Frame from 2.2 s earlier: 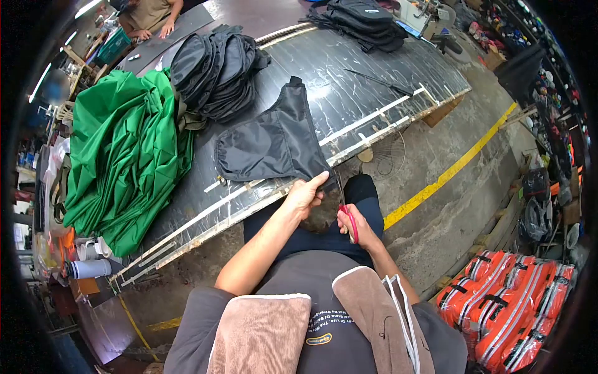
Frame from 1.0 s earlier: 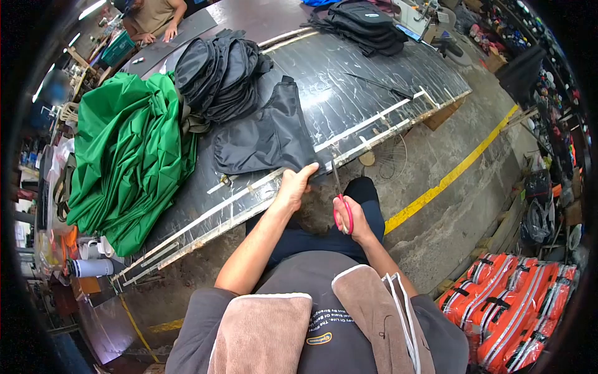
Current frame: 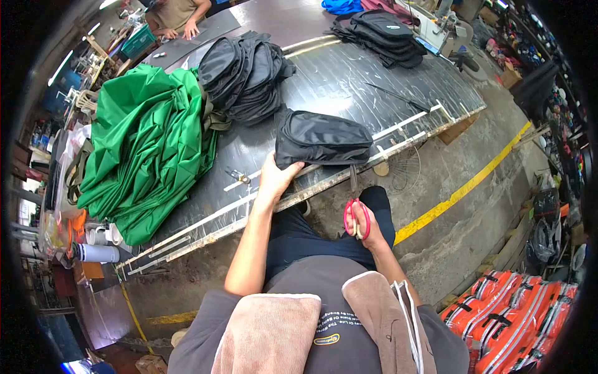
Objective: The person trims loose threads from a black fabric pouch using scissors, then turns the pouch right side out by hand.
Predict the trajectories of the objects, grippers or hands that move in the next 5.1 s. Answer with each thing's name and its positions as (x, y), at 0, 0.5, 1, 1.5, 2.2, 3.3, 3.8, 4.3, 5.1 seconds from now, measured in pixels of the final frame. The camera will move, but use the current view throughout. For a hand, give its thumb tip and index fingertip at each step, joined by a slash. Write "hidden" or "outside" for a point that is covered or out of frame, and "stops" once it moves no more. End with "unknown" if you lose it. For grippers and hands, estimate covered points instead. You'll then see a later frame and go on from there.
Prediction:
black fabric pouch: (320, 138) (335, 142) (292, 151) (294, 151) (294, 151) (292, 152) (285, 171) (282, 182) (285, 174)
red-handled scissors: (355, 203) (362, 202) (352, 204) (348, 202) (350, 197) (351, 201) (367, 162) (335, 130) (352, 141)
left hand: (302, 164)/(286, 151) (334, 183)/(336, 182) (338, 165)/(323, 145) (342, 166)/(330, 152) (343, 170)/(332, 154) (338, 176)/(331, 163) (317, 224)/(318, 236) (295, 242)/(282, 248) (220, 169)/(211, 161)
right hand: (354, 203)/(348, 213) (358, 203)/(356, 213) (344, 205)/(344, 208) (342, 204)/(341, 205) (343, 197)/(344, 205) (344, 200)/(348, 207) (359, 165)/(376, 166) (335, 140)/(346, 133) (351, 150)/(360, 139)

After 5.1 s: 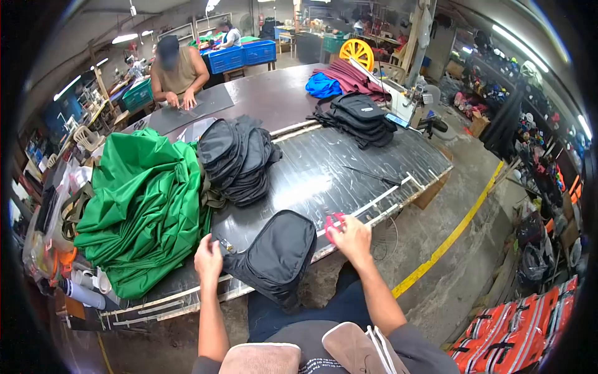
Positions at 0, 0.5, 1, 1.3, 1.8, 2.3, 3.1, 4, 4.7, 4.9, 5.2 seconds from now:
black fabric pouch: (278, 254) (278, 254) (278, 254) (275, 244) (280, 255) (287, 265) (281, 244) (281, 245) (284, 235) (283, 233) (251, 238)
red-handled scissors: (333, 221) (342, 210) stops
small thread snips: (226, 245) (227, 225) (303, 266) (327, 255) (338, 251) (326, 248) (320, 268) (316, 261) (308, 238) (301, 234) (357, 210)
left hand: (217, 243)/(208, 235) (228, 231)/(220, 215) (300, 249)/(298, 251) (310, 271)/(300, 247) (258, 239)/(254, 241) (292, 224)/(295, 221) (297, 261)/(297, 258) (299, 262)/(293, 259) (285, 249)/(285, 244) (284, 249)/(282, 243) (234, 243)/(235, 237)
right hand: (332, 229)/(339, 219) (337, 228)/(341, 218) (313, 254)/(303, 258) (337, 245)/(328, 245) (327, 253)/(328, 255) (308, 254)/(313, 248) (314, 269)/(320, 260) (313, 263)/(318, 258) (292, 244)/(306, 235) (284, 241)/(299, 230) (350, 210)/(359, 203)

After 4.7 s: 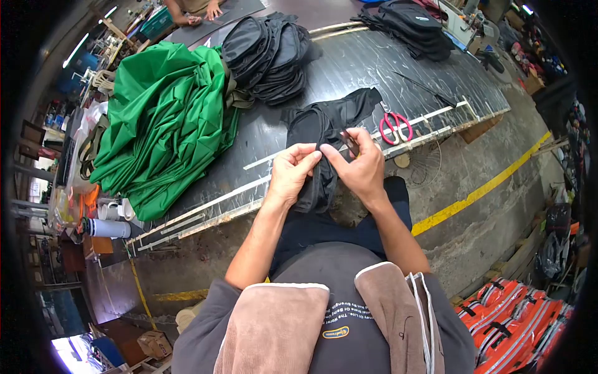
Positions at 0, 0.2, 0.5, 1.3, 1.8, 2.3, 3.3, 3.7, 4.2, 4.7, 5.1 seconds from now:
black fabric pouch: (320, 136) (319, 133) (277, 138) (293, 125) (321, 119) (328, 119) (322, 123) (300, 104) (329, 116) (337, 116) (301, 132)
red-handled scissors: (392, 122) (392, 122) (392, 122) (404, 124) (336, 145) (338, 147) (357, 151) (376, 137) (368, 134) stops
small thread snips: (349, 143) (340, 137) (408, 121) stops
left hand: (320, 153)/(320, 148) (318, 154)/(317, 146) (257, 145)/(259, 138) (269, 140)/(265, 138) (294, 139)/(291, 133) (298, 142)/(296, 135) (297, 138)/(295, 134) (284, 141)/(281, 135) (313, 154)/(309, 148) (303, 154)/(299, 146) (272, 162)/(273, 153)
right hand: (328, 148)/(347, 139) (319, 144)/(338, 131) (400, 119)/(411, 113) (405, 121)/(402, 116) (339, 162)/(353, 143) (345, 163)/(358, 147) (348, 164)/(374, 154) (375, 144)/(387, 139) (359, 117)/(358, 124) (378, 120)/(373, 123) (358, 153)/(359, 160)

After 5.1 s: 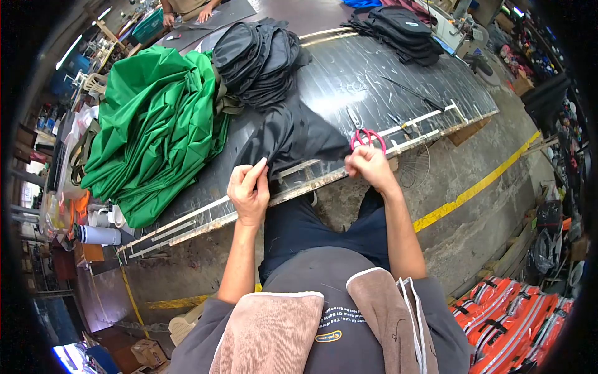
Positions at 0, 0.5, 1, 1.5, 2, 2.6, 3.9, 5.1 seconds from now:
black fabric pouch: (292, 138) (274, 159) (277, 163) (279, 167) (278, 161) (280, 152) (279, 153) (291, 137)
small thread snips: (402, 125) (402, 125) (402, 125) (402, 125) (402, 125) (383, 130) (308, 175) (328, 154)
left hand: (263, 168)/(264, 159) (265, 191)/(263, 188) (236, 171)/(227, 157) (237, 157)/(233, 156) (270, 188)/(269, 183) (293, 174)/(292, 173) (294, 173)/(292, 173) (293, 168)/(288, 171)
right hand: (347, 158)/(349, 165) (336, 188)/(338, 191) (339, 184)/(345, 180) (290, 213)/(288, 200) (375, 137)/(378, 129) (396, 131)/(392, 127) (308, 178)/(318, 174) (314, 162)/(313, 161)

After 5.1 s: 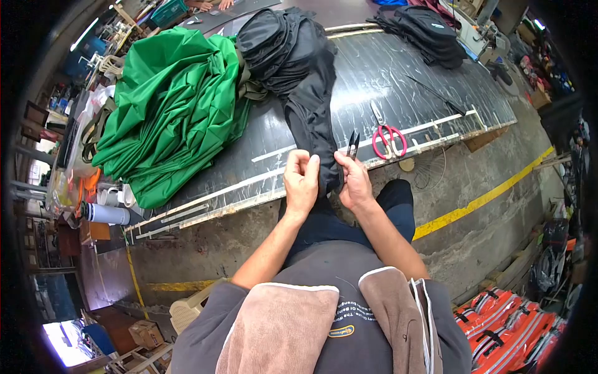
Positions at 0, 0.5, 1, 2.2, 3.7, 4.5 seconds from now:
black fabric pouch: (316, 126) (304, 113) (304, 127) (295, 121) (276, 156) (281, 153)
small thread snips: (352, 147) (338, 151) (339, 153) (331, 158) (345, 173) (373, 168)
left hand: (316, 158)/(311, 160) (318, 146)/(310, 137) (281, 135)/(278, 138) (311, 168)/(307, 167) (269, 191)/(268, 194) outside
right hand: (337, 153)/(336, 152) (324, 159)/(323, 157) (323, 162)/(322, 161) (339, 166)/(340, 149) (329, 173)/(342, 180) (356, 170)/(365, 172)

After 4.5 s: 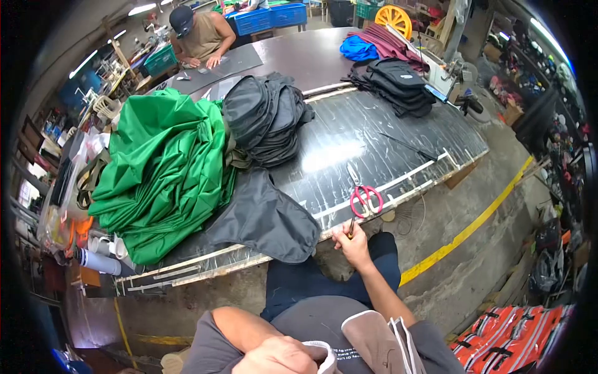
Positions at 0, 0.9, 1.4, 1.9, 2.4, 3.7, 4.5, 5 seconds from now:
black fabric pouch: (266, 220) (265, 221) (275, 219) (291, 230) (293, 233) (296, 241) stops
red-handled scissors: (363, 194) (363, 194) (364, 178) stops
small thread snips: (351, 228) (333, 235) (373, 201) (363, 212) (365, 213) (334, 218) (304, 194) (309, 198)
left hand: outside (204, 365)/(244, 361) (241, 215)/(229, 212) (251, 232)/(248, 233) (248, 231)/(247, 228) (287, 217)/(287, 219) (290, 204)/(287, 200) (293, 206)/(290, 205)
right hand: (336, 231)/(344, 232) (316, 242)/(329, 237) (362, 202)/(368, 205) (344, 218)/(354, 219) (347, 217)/(357, 220) (327, 223)/(334, 214) (297, 202)/(298, 197) (301, 208)/(300, 203)

